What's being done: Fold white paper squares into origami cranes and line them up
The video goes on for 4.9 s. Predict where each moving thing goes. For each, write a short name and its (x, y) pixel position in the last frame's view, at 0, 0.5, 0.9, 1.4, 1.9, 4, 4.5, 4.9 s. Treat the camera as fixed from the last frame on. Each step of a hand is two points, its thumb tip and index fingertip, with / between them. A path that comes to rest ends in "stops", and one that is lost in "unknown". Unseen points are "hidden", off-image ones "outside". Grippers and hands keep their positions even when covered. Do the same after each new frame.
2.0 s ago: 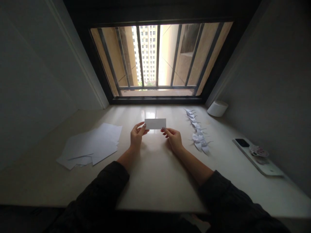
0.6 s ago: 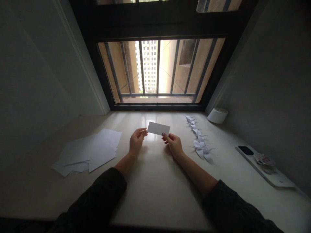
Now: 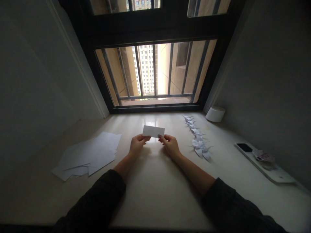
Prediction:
left hand: (150, 137)/(150, 137) (153, 139)/(153, 139) (150, 135)/(154, 139) (148, 133)/(153, 138) (149, 134)/(151, 135) (147, 134)/(147, 136) (145, 132)/(142, 126) (145, 133)/(142, 126)
right hand: (159, 136)/(159, 141) (156, 140)/(157, 140) (159, 136)/(158, 137) (162, 134)/(159, 138) (161, 135)/(164, 127) (166, 132)/(164, 134) (163, 135)/(162, 132) (162, 135)/(162, 135)

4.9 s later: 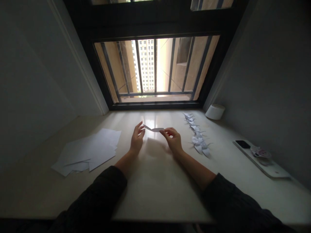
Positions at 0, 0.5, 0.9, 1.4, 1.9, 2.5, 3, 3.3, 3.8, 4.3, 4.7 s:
small folded white paper square: (154, 129) (159, 138) (155, 134) (158, 135) (155, 132) (156, 132) (157, 135) (158, 134) (156, 133) (156, 133) (157, 135)
left hand: (145, 129)/(142, 122) (152, 133)/(152, 134) (148, 130)/(147, 132) (153, 133)/(154, 134) (150, 131)/(149, 132) (153, 135)/(154, 133) (154, 137)/(153, 130) (156, 137)/(155, 132) (152, 134)/(152, 132) (154, 135)/(155, 133) (154, 135)/(156, 133)
right hand: (162, 131)/(162, 132) (166, 129)/(164, 127) (164, 130)/(163, 127) (165, 130)/(164, 127) (163, 131)/(163, 125) (161, 133)/(163, 126) (159, 135)/(160, 127) (159, 134)/(161, 128) (157, 136)/(159, 126) (156, 138)/(155, 131) (155, 139)/(154, 133)

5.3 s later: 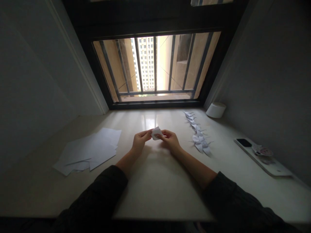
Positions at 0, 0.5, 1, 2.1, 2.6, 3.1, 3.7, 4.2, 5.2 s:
left hand: (152, 131)/(153, 130) (154, 133)/(153, 128) (154, 133)/(153, 128) (155, 134)/(154, 130) (154, 134)/(155, 130) (153, 131)/(152, 128) (160, 141)/(159, 141) (156, 135)/(156, 136) (155, 134)/(155, 136)
right hand: (157, 135)/(157, 134) (160, 133)/(160, 127) (159, 133)/(159, 128) (158, 135)/(159, 127) (157, 135)/(158, 130) (160, 132)/(158, 129) (163, 131)/(162, 126) (157, 136)/(159, 138) (165, 129)/(160, 135)

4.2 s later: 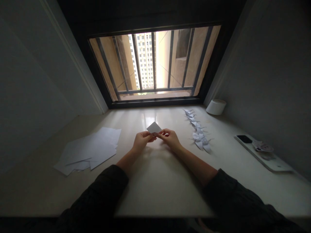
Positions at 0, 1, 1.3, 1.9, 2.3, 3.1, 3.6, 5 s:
small folded white paper square: (154, 128) (153, 128) (154, 129) (155, 130) (155, 130) (152, 133) (156, 135) (155, 132)
left hand: (156, 134)/(156, 134) (154, 133)/(155, 134) (156, 133)/(156, 135) (154, 132)/(156, 136) (152, 132)/(156, 136) (149, 129)/(152, 135) (154, 131)/(154, 135) (154, 132)/(156, 130)
right hand: (157, 134)/(159, 136) (164, 128)/(160, 133) (159, 131)/(159, 134) (159, 131)/(160, 134) (159, 132)/(160, 134) (154, 138)/(157, 140) (159, 132)/(159, 132) (159, 131)/(157, 130)

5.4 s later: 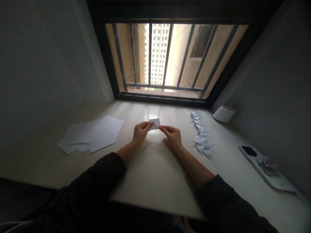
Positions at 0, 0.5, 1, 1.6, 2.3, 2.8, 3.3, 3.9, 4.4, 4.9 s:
small folded white paper square: (155, 124) (155, 123) (157, 123) (156, 124) (157, 125) (157, 125) (159, 125) (155, 125) (156, 131) (157, 125)
left hand: (154, 123)/(154, 124) (155, 124)/(153, 124) (156, 126)/(154, 126) (156, 125)/(152, 126) (157, 127)/(149, 123) (157, 126)/(150, 125) (157, 126)/(148, 127) (153, 123)/(147, 126) (156, 127)/(153, 125) (156, 126)/(156, 121)
right hand: (160, 128)/(160, 126) (160, 128)/(160, 126) (160, 128)/(161, 126) (160, 128)/(161, 125) (161, 128)/(161, 126) (161, 129)/(162, 126) (160, 129)/(167, 129) (160, 128)/(162, 129) (159, 131)/(158, 127) (158, 130)/(159, 123)

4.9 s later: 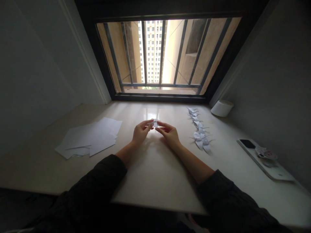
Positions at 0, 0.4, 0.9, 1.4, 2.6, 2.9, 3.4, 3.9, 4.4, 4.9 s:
left hand: (154, 125)/(154, 121) (154, 127)/(155, 122) (155, 127)/(155, 121) (155, 128)/(155, 122) (155, 125)/(154, 121) (155, 126)/(155, 122) (155, 125)/(155, 122) (156, 126)/(153, 122) (158, 128)/(153, 123) (157, 127)/(157, 130)
right hand: (157, 129)/(157, 122) (158, 128)/(157, 122) (158, 128)/(157, 123) (158, 127)/(157, 124) (160, 126)/(160, 125) (160, 126)/(160, 125) (160, 126)/(162, 125) (160, 126)/(165, 127) (160, 126)/(168, 129) (162, 125)/(169, 128)

